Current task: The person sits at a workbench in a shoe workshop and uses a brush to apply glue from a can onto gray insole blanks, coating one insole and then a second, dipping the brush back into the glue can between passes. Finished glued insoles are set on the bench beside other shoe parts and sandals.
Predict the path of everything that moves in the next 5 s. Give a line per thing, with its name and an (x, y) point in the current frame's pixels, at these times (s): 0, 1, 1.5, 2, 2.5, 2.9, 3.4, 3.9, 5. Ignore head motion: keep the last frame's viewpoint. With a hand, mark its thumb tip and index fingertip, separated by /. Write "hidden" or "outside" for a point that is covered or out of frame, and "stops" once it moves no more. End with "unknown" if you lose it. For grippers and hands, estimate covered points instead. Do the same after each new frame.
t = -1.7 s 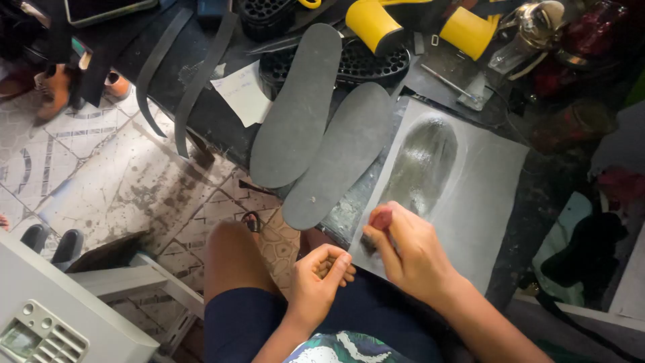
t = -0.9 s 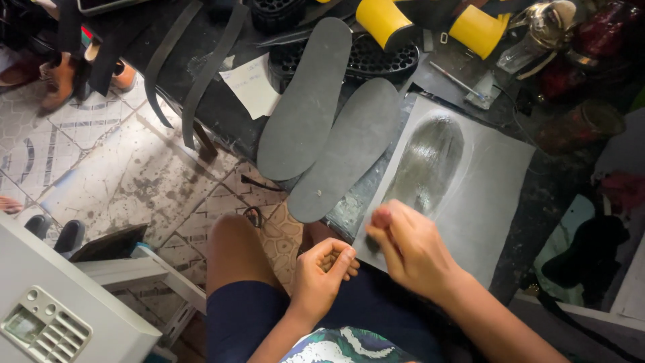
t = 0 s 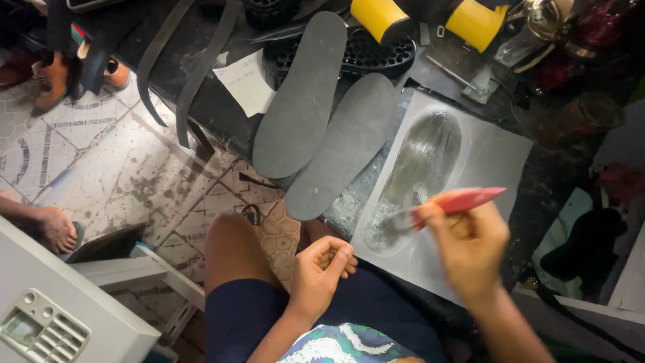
red-handled glue brush: (443, 205) (413, 251) (430, 251) (444, 232) (464, 219) (476, 209) (493, 189) (544, 160) (427, 186)
right hand: (430, 209)/(433, 201) (403, 243)/(408, 244) (410, 247)/(416, 246) (427, 233)/(434, 225) (447, 220)/(452, 211) (454, 213)/(460, 207) (474, 187)/(482, 178) (521, 153)/(531, 152) (414, 200)/(419, 192)

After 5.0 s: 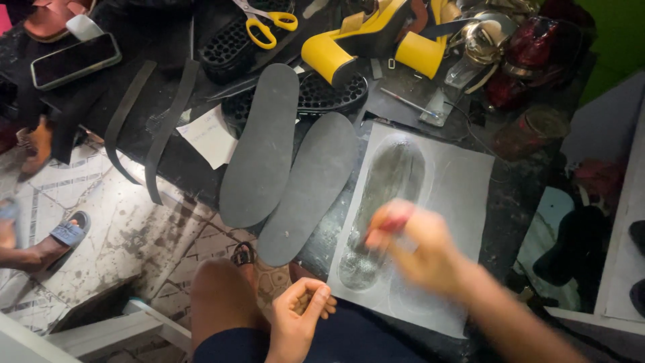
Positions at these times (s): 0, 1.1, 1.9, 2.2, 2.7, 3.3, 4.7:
red-handled glue brush: (384, 225) (390, 174) outside outside outside outside (573, 111)
left hand: (325, 290)/(329, 293) (323, 290)/(328, 293) (304, 286)/(312, 290) (306, 264)/(311, 264) (464, 247)/(464, 190) (549, 142)/(573, 103) (547, 86)/(531, 86)
right hand: (373, 240)/(376, 232) (378, 184)/(381, 179) outside outside outside outside (554, 116)/(571, 118)

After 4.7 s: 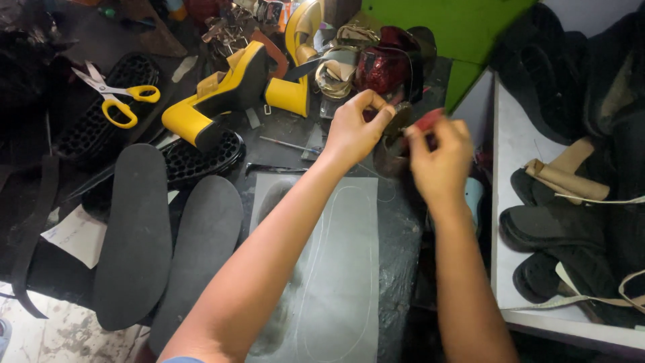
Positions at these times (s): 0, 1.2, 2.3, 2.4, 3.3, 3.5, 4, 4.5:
red-handled glue brush: (419, 127) hidden (452, 210) (449, 227) (332, 331) (349, 251) (346, 354) outside
left hand: (392, 109)/(384, 109) (390, 150)/(386, 148) outside outside outside outside outside outside
right hand: (406, 134)/(420, 133) (637, 65)/(619, 64) (487, 215)/(463, 218) (465, 227)/(448, 228) (335, 327)/(323, 334) (338, 261)/(342, 259) (334, 346)/(337, 349) outside

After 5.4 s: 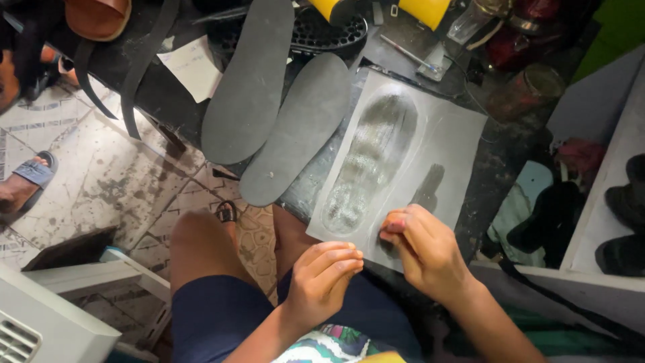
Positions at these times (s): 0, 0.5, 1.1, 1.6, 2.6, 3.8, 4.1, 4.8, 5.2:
red-handled glue brush: (393, 227) (406, 256) (461, 240) (471, 249) (471, 260) (467, 169) (444, 236) (416, 210) (418, 192)
right hand: (391, 235)/(393, 229) (403, 260)/(402, 251) (439, 238)/(446, 233) (449, 243)/(457, 242) (446, 254)/(453, 252) (453, 172)/(458, 174) (424, 235)/(430, 231) (402, 219)/(409, 214) (404, 206)/(411, 201)

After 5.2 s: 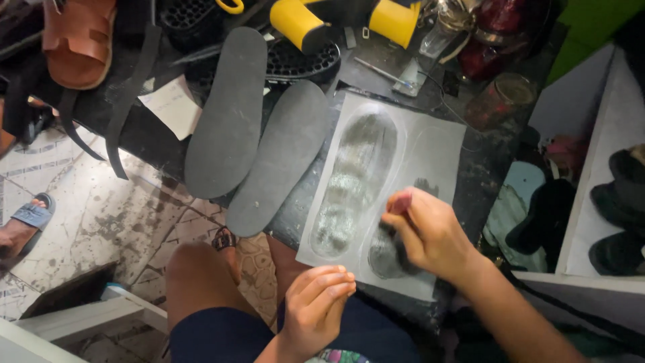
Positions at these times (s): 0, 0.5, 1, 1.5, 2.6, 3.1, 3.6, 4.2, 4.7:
red-handled glue brush: (398, 208) (414, 191) (412, 191) (415, 176) (441, 122) (431, 164) (455, 188) (463, 146) (458, 177)
right hand: (386, 223)/(393, 218) (395, 206)/(402, 199) (396, 201)/(401, 195) (401, 182)/(408, 180) (427, 135)/(433, 132) (416, 173)/(421, 167) (429, 198)/(434, 192) (443, 153)/(448, 152) (444, 181)/(450, 179)

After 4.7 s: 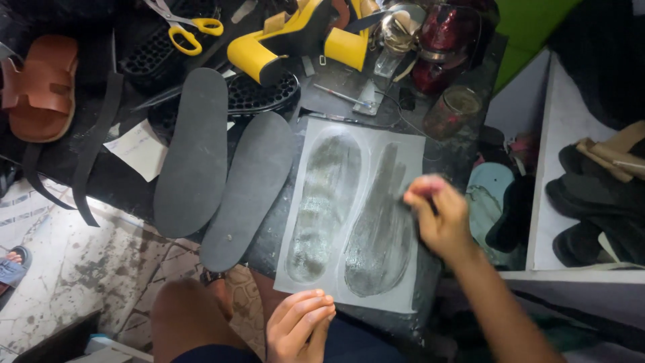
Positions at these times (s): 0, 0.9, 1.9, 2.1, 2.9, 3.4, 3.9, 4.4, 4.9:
red-handled glue brush: (421, 190) (588, 83) (465, 90) (500, 79) outside (524, 128) (417, 203) (416, 193) (419, 150)
left hand: (332, 309)/(328, 308) (464, 112)/(463, 95) (459, 69)/(450, 71) (457, 69)/(448, 69) (466, 99)/(456, 97) (387, 124)/(396, 103) (268, 276)/(267, 266) (271, 275)/(273, 268) (269, 276)/(273, 267)
right hand: (410, 195)/(415, 193) (603, 75)/(601, 75) (455, 96)/(468, 93) (500, 72)/(511, 78) outside (574, 121)/(539, 131) (404, 208)/(408, 202) (403, 198)/(408, 194) (410, 156)/(414, 155)

